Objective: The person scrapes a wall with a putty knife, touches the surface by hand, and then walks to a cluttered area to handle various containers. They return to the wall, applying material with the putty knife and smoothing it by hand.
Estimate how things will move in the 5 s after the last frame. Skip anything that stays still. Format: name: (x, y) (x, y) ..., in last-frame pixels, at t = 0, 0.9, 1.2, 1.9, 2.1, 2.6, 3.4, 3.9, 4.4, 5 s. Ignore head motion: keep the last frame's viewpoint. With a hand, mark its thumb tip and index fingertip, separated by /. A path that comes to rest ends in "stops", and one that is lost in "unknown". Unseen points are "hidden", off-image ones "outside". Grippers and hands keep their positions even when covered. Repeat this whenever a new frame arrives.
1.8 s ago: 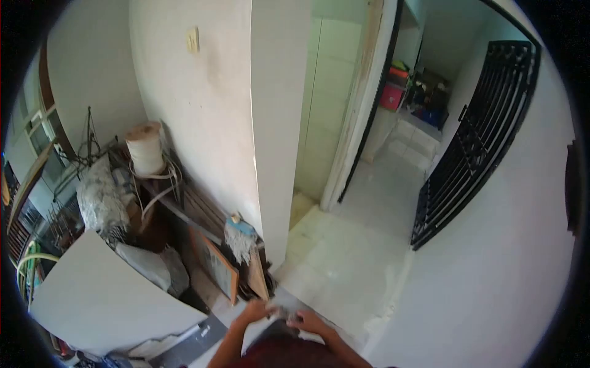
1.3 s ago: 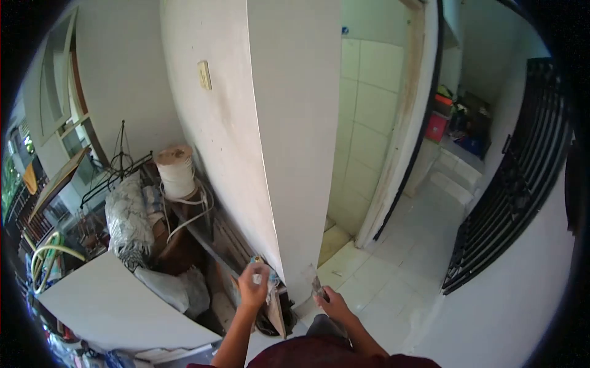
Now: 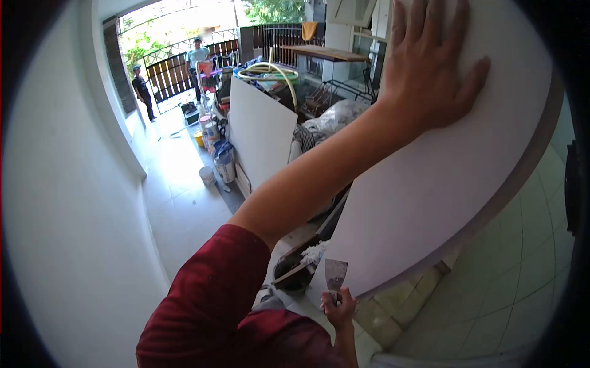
metal putty knife with dark handle: (336, 283) (364, 288) (346, 294) (306, 308) (326, 312) (330, 322) (335, 328) (325, 326) (348, 319) (335, 303)
left hand: (487, 62)/outside (310, 272)/(309, 255) (288, 297)/(292, 293) (306, 302)/(308, 300) (334, 313)/(323, 302) (334, 315)/(325, 310) (348, 324)/(335, 318) (332, 322)/(323, 319) (311, 311)/(305, 295) (298, 293)/(297, 285)
right hand: (325, 293)/(333, 294) (353, 294)/(354, 301) (338, 301)/(338, 309) (309, 327)/(313, 314) (328, 330)/(332, 323) (337, 341)/(341, 332) (339, 342)/(343, 336) (335, 337)/(338, 329) (346, 333)/(347, 333) (338, 321)/(336, 325)

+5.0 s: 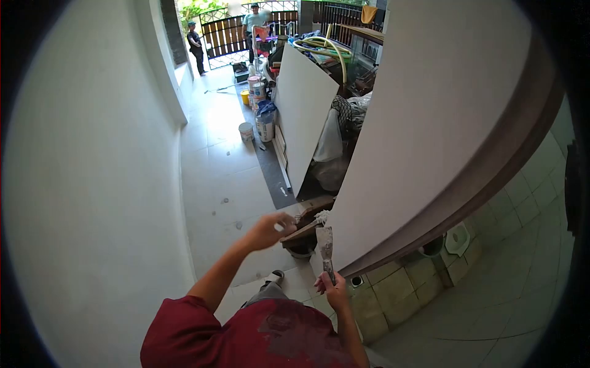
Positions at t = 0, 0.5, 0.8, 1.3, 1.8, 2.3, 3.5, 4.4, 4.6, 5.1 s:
metal putty knife with dark handle: (326, 254) (324, 275) (327, 279) (333, 279) (376, 282) (393, 266) (345, 240) (371, 246) stops
left hand: (292, 226)/(293, 220) (318, 274)/(318, 280) (325, 280)/(325, 283) (324, 262)/(323, 267) (324, 209)/(326, 210) (344, 198)/(348, 183) (333, 203)/(342, 196) (337, 201)/(343, 197) (335, 198)/(341, 195) (332, 196)/(340, 198)
right hand: (323, 273)/(321, 279) (320, 294)/(319, 300) (324, 297)/(321, 299) (332, 298)/(332, 301) (365, 295)/(362, 297) (370, 263)/(375, 267) (350, 232)/(350, 236) (355, 246)/(349, 248) (357, 253)/(348, 252) (355, 246)/(349, 248)

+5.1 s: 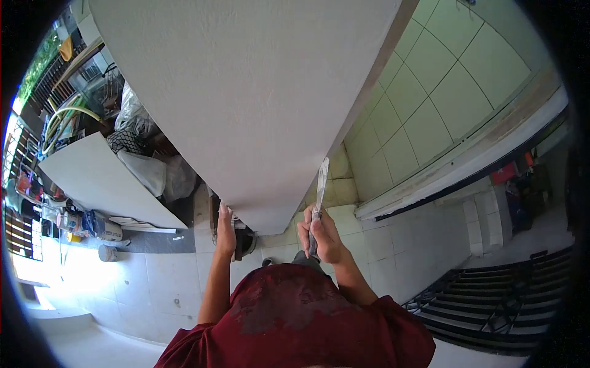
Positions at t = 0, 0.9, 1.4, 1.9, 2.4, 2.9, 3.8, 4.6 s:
metal putty knife with dark handle: (318, 202) (315, 205) (317, 199) (309, 212) (312, 238) (356, 240) (275, 235) (245, 236)
left hand: (220, 208)/(222, 197) (241, 207)/(221, 193) (248, 206)/(224, 194) (237, 217)/(212, 195) (314, 158)/(329, 120) (307, 208)/(336, 197) (249, 225)/(253, 216) (205, 214)/(208, 213)
right hand: (316, 220)/(308, 223) (316, 216)/(308, 228) (314, 208)/(308, 226) (307, 218)/(300, 221) (301, 245)/(304, 244) (350, 239)/(347, 238) (280, 253)/(288, 238) (264, 256)/(260, 238)

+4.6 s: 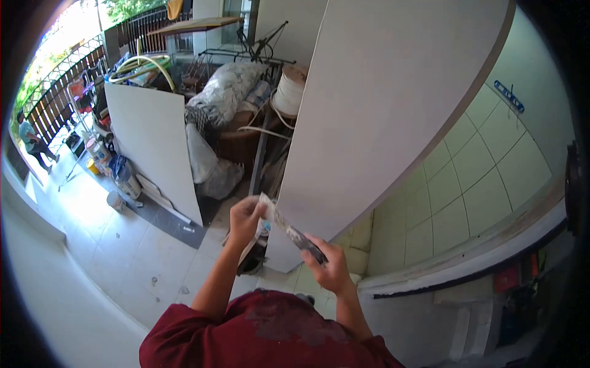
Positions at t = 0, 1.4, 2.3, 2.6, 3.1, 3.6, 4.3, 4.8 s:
metal putty knife with dark handle: (293, 233) (287, 201) (291, 210) (296, 218) (298, 240) (318, 270) (250, 315) (173, 328)
left hand: (266, 203)/(267, 205) (245, 131)/(249, 114) unknown
right hand: (306, 251)/(308, 237) (292, 224)/(299, 208) (296, 232)/(302, 216) (303, 240)/(309, 224) (306, 261)/(310, 246) (327, 288)/(330, 275) (265, 327)/(265, 319) (183, 333)/(189, 325)

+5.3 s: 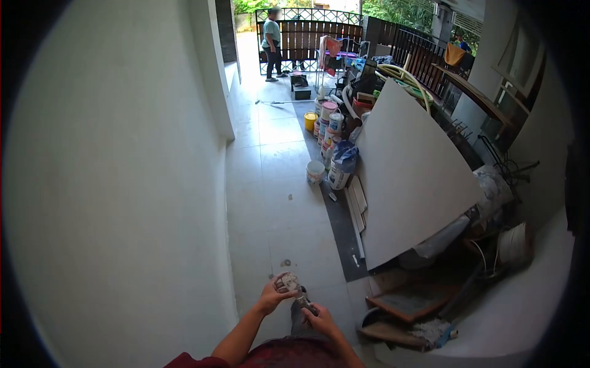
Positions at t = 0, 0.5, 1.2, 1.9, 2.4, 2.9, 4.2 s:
metal putty knife with dark handle: (298, 293) (270, 194) (296, 111) (291, 84) (292, 80) (301, 75) (309, 74)
left hand: (294, 290)/(289, 273) (263, 185)/(259, 186) (297, 106)/(296, 109) (292, 83)/(293, 85) (293, 75)/(293, 78) (303, 72)/(302, 73) (311, 73)/(310, 74)
right hand: (304, 309)/(304, 310) (280, 199)/(280, 200) (294, 118)/(297, 119) (294, 84)/(295, 88) (326, 93)/(325, 96) (360, 96)/(359, 98) (347, 86)/(348, 89)

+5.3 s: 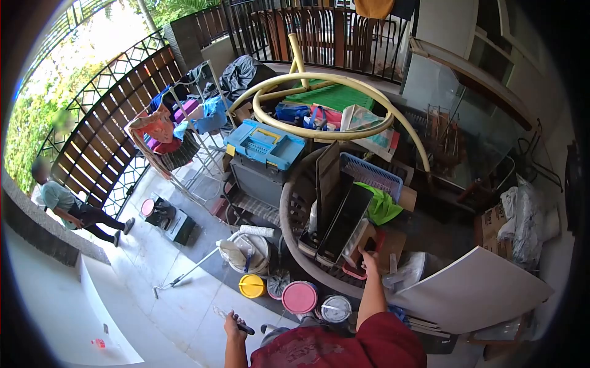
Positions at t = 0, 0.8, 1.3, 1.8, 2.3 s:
metal putty knife with dark handle: (234, 321) (231, 330) (235, 333) (245, 324) (250, 326)
small flat dark object: (369, 247) (370, 245) (369, 247) (384, 294) outside
left hand: (231, 310)/(233, 314) (228, 322)/(230, 325) (231, 324)/(233, 326) (242, 314)/(244, 316) (258, 324)/(260, 327)
right hand: (361, 246)/(366, 253) (361, 244)/(361, 254) (362, 249)/(366, 257) (387, 292)/(381, 293) outside

